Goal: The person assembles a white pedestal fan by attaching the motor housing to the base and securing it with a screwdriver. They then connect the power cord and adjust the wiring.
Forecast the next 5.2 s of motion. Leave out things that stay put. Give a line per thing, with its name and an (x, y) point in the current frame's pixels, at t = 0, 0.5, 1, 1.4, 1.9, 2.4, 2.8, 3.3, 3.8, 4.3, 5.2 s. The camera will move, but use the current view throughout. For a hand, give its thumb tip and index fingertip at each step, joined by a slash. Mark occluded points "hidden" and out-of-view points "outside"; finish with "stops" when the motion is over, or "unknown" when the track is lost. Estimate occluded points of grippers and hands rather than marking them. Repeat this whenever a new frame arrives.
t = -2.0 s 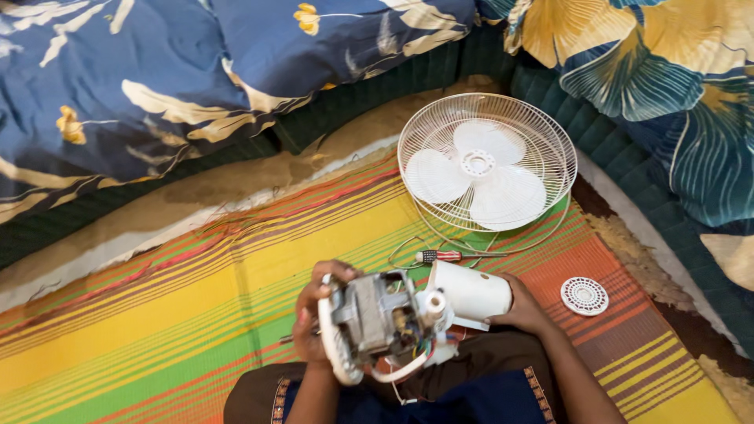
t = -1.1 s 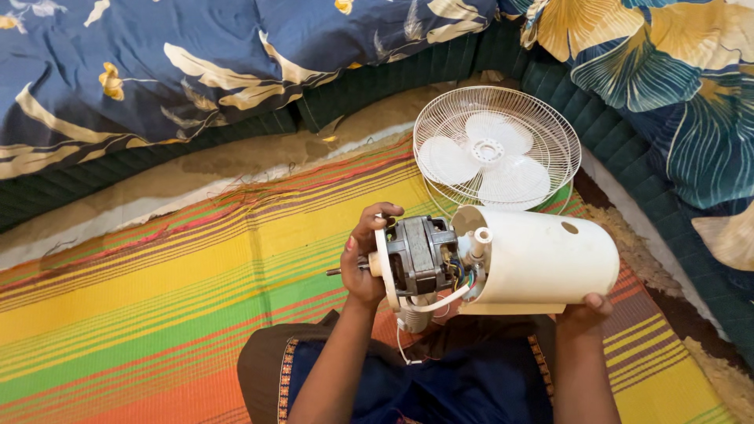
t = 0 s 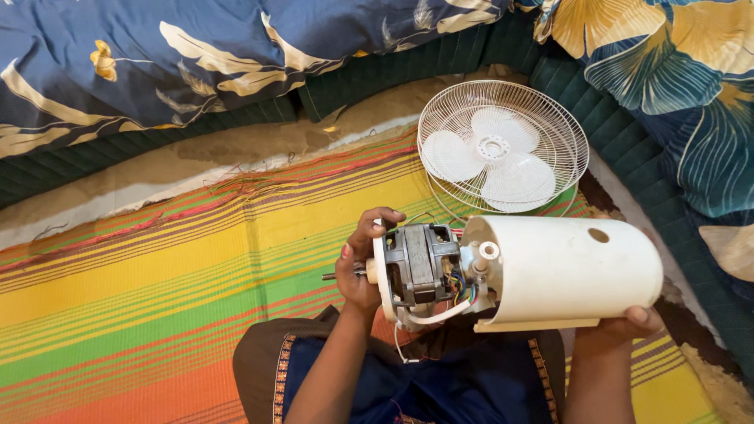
fan motor assembly with white front plate: (419, 267) (420, 269) (416, 270) (403, 269) (406, 268) (407, 273) (404, 277) (401, 281) (413, 261) (406, 270) (419, 263)
white cylindrical motor cover: (568, 271) (585, 269) (550, 266) (515, 255) (509, 258) (512, 262) (509, 271) (513, 274) (558, 266) (540, 272) (598, 263)
left hand: (345, 249)/(384, 236) (346, 249)/(385, 237) (351, 249)/(389, 238) (362, 241)/(401, 228) (364, 240)/(407, 225) (359, 245)/(406, 231) (355, 252)/(402, 235) (356, 255)/(401, 243) (338, 242)/(377, 227) (343, 246)/(384, 232) (341, 243)/(384, 226)
right hand: (632, 310)/(637, 245) (649, 312)/(672, 224) (599, 304)/(625, 206) (566, 277)/(585, 186) (571, 282)/(579, 197) (570, 286)/(583, 202) (572, 299)/(582, 209) (588, 310)/(578, 220) (611, 309)/(641, 226) (584, 316)/(626, 224) (647, 300)/(675, 218)

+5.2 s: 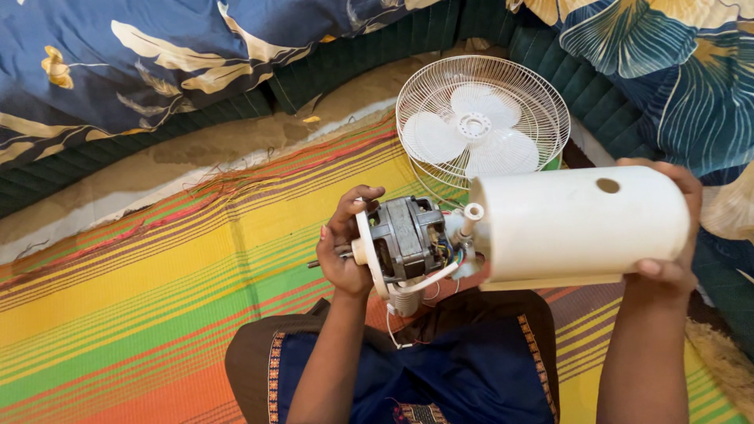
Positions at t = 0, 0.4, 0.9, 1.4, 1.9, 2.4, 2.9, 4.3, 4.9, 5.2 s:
fan motor assembly with white front plate: (403, 243) (407, 242) (400, 244) (407, 250) (394, 269) (395, 276) (390, 275) (389, 263) (387, 241) (383, 238)
white cylindrical motor cover: (582, 226) (533, 232) (542, 234) (537, 233) (500, 247) (507, 257) (514, 264) (563, 272) (486, 265) (496, 264)
left hand: (322, 230)/(365, 208) (322, 228)/(363, 206) (320, 231)/(359, 210) (331, 235)/(374, 213) (350, 243)/(393, 228) (341, 251)/(393, 235) (334, 250)/(384, 236) (302, 241)/(342, 226) (304, 223)/(343, 202) (300, 223)/(336, 200)
right hand: (632, 259)/(657, 174) (580, 257)/(585, 195) (597, 268)/(610, 195) (589, 269)/(616, 174) (552, 276)/(560, 174) (565, 294)/(575, 189) (568, 312)/(592, 204) (604, 316)/(642, 229) (507, 308)/(525, 231) (511, 319)/(538, 250)

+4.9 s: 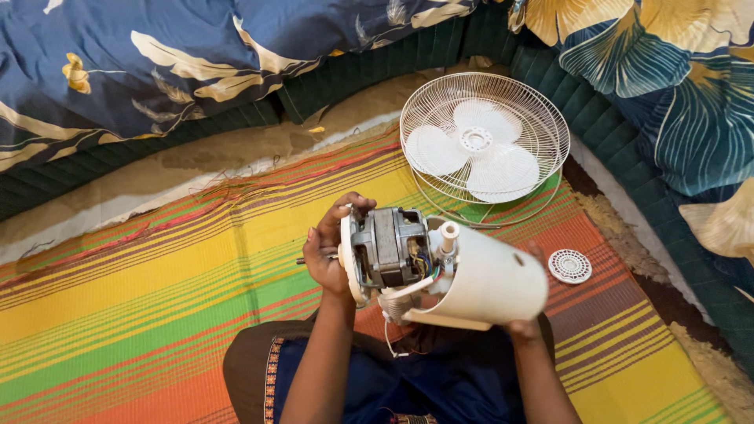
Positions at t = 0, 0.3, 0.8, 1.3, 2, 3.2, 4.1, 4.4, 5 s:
fan motor assembly with white front plate: (389, 251) (385, 248) (395, 258) (393, 266) (394, 267) (366, 269) (345, 272) (353, 274) (354, 270)
white cylindrical motor cover: (485, 278) (496, 278) (512, 272) (521, 277) (524, 275) (487, 273) (446, 273) (455, 275) (457, 267)
left hand: (310, 231)/(348, 212) (306, 231)/(341, 210) (318, 239)/(355, 219) (315, 247)/(353, 228) (313, 248)/(354, 230) (316, 236)/(353, 226) (316, 240)/(355, 233) (318, 243)/(355, 235) (316, 242)/(350, 226)
right hand: (505, 321)/(525, 245) (509, 332)/(537, 265) (518, 324)/(574, 257) (526, 326)/(588, 258) (528, 327)/(591, 260) (522, 338)/(556, 232) (483, 340)/(503, 235) (500, 341)/(510, 234) (500, 321)/(516, 224)

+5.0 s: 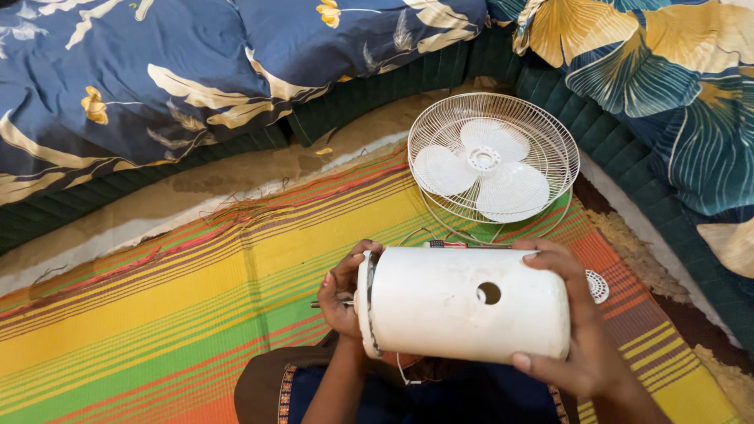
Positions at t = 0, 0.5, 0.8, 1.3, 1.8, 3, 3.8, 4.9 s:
fan motor assembly with white front plate: (365, 304) (370, 305) (368, 300) (369, 303) (360, 293) (373, 300) (362, 289) (365, 290)
white cylindrical motor cover: (471, 304) (477, 302) (468, 292) (467, 293) (458, 294) (474, 283) (514, 270) (487, 275)
left hand: (326, 276)/(360, 260) (328, 277)/(361, 258) (329, 276)/(361, 256) (334, 279)/(368, 254) (332, 259)/(368, 234) (379, 345)/(364, 242) (335, 336)/(328, 243) (348, 327)/(342, 238)
right hand: (518, 361)/(529, 260) (529, 359)/(528, 260) (517, 340)/(520, 244) (523, 347)/(515, 242) (502, 355)/(516, 248) (518, 329)/(543, 225) (565, 319)/(583, 211) (530, 329)/(550, 220)

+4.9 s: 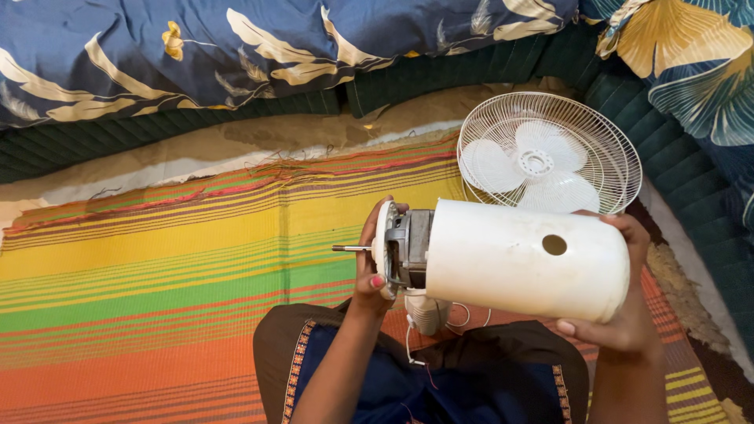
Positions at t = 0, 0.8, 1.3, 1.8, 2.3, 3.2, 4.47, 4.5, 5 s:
fan motor assembly with white front plate: (403, 250) (425, 249) (434, 251) (429, 255) (429, 256) (411, 263) (422, 271) (422, 271) (434, 273)
white cylindrical motor cover: (527, 259) (549, 243) (559, 243) (542, 258) (532, 264) (513, 281) (525, 285) (525, 285) (536, 285)
left hand: (382, 275)/(389, 200) (405, 280)/(403, 200) (456, 291)/(390, 218) (450, 304)/(408, 212) (429, 303)/(410, 216) (418, 309)/(405, 220) (444, 328)/(408, 227) (444, 327)/(407, 226) (430, 320)/(385, 215)
right hand: (560, 319)/(606, 215) (603, 295)/(611, 190) (613, 294)/(621, 184) (585, 310)/(616, 206) (570, 320)/(612, 223) (554, 349)/(594, 241) (592, 338)/(594, 235) (593, 339)/(594, 236) (601, 337)/(606, 232)

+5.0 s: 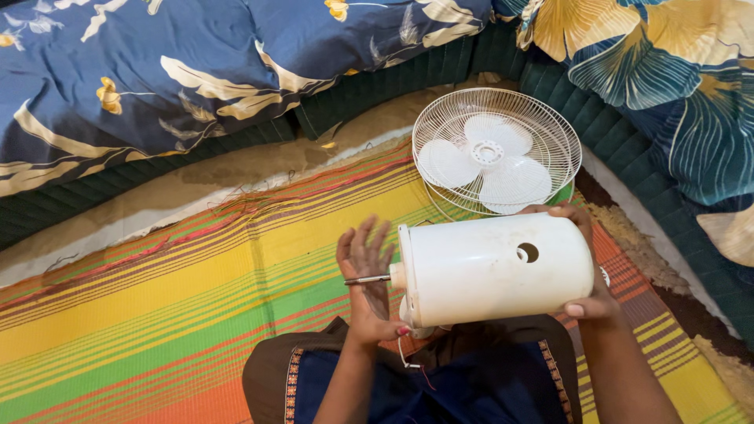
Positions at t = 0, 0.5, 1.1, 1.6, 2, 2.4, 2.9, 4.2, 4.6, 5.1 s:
fan motor assembly with white front plate: (405, 277) (410, 277) (411, 270) (410, 267) (410, 256) (407, 248) (410, 248) (411, 262) (410, 264) (421, 252)
white cylindrical motor cover: (501, 269) (508, 266) (513, 268) (512, 267) (507, 253) (503, 249) (500, 251) (513, 264) (515, 265) (523, 255)
left hand: (409, 324)/(348, 229) (436, 335)/(415, 222) (430, 323)/(417, 223) (426, 318)/(422, 240) (431, 310)/(424, 236) (424, 287)/(418, 222) (417, 301)/(433, 207) (414, 291)/(419, 237) (413, 291)/(417, 242) (441, 308)/(425, 211)
right hand: (566, 306)/(552, 207) (572, 306)/(568, 205) (564, 300)/(576, 220) (566, 303)/(572, 216) (560, 292)/(560, 197) (547, 293)/(556, 195) (541, 297)/(565, 207) (566, 309)/(566, 213) (563, 317)/(567, 219) (568, 295)/(576, 207)

